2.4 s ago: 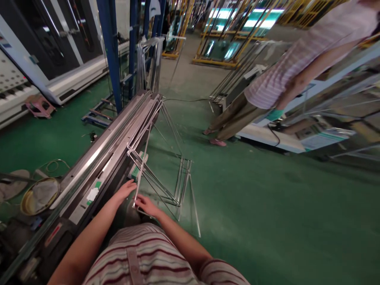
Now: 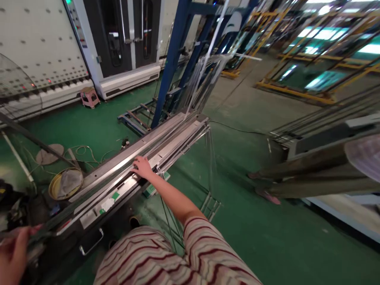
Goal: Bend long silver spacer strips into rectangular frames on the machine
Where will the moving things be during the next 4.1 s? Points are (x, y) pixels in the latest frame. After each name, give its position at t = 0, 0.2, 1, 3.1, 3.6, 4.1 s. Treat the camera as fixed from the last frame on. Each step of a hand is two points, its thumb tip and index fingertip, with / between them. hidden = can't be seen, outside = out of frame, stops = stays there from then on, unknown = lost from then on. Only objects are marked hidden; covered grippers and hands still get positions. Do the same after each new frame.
rectangular silver spacer frame: (163, 142) (139, 162) (111, 181) (72, 150) outside hidden
right hand: (130, 169)/(133, 164) (145, 156)/(151, 149) (140, 162)/(146, 161) (65, 201)/(66, 205) outside unknown

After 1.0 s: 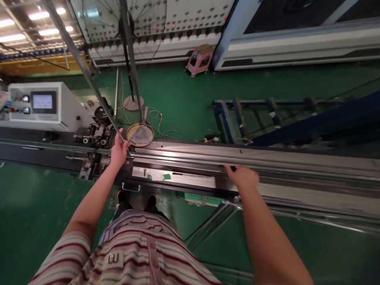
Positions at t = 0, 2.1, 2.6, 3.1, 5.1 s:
rectangular silver spacer frame: (184, 161) (178, 105) (107, 109) hidden (147, 157)
left hand: (127, 142)/(121, 130) (52, 176)/(42, 173) (39, 187)/(35, 185) (30, 177)/(27, 174) (100, 140)/(93, 128)
right hand: (226, 166)/(236, 171) (139, 145)/(137, 148) (93, 146)/(94, 149) unknown

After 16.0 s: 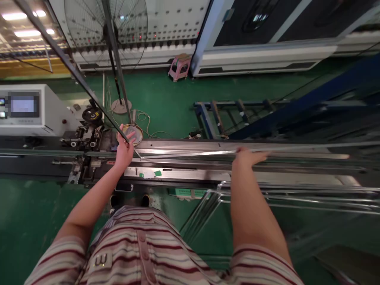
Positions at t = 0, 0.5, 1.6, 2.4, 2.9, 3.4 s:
rectangular silver spacer frame: (187, 154) (165, 153) (122, 149) (183, 120) (116, 132) (72, 112)
left hand: (135, 142)/(122, 127) (120, 140)/(111, 124) unknown
right hand: (241, 148)/(266, 149) (207, 154)/(224, 156) (117, 156)/(125, 150) (154, 141)/(151, 144) (103, 147)/(102, 150) (61, 148)/(61, 151)

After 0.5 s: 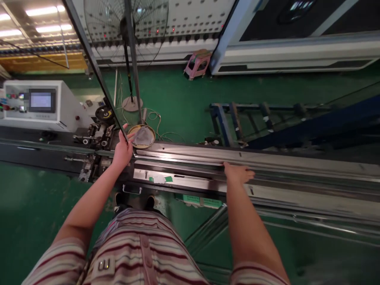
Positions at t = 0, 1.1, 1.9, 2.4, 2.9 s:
rectangular silver spacer frame: (181, 159) (133, 151) (207, 125) (130, 133) (86, 109)
right hand: (228, 163)/(249, 168) (128, 157)/(137, 151) (170, 145)/(166, 148) (114, 148)/(114, 151) (73, 145)/(73, 147)

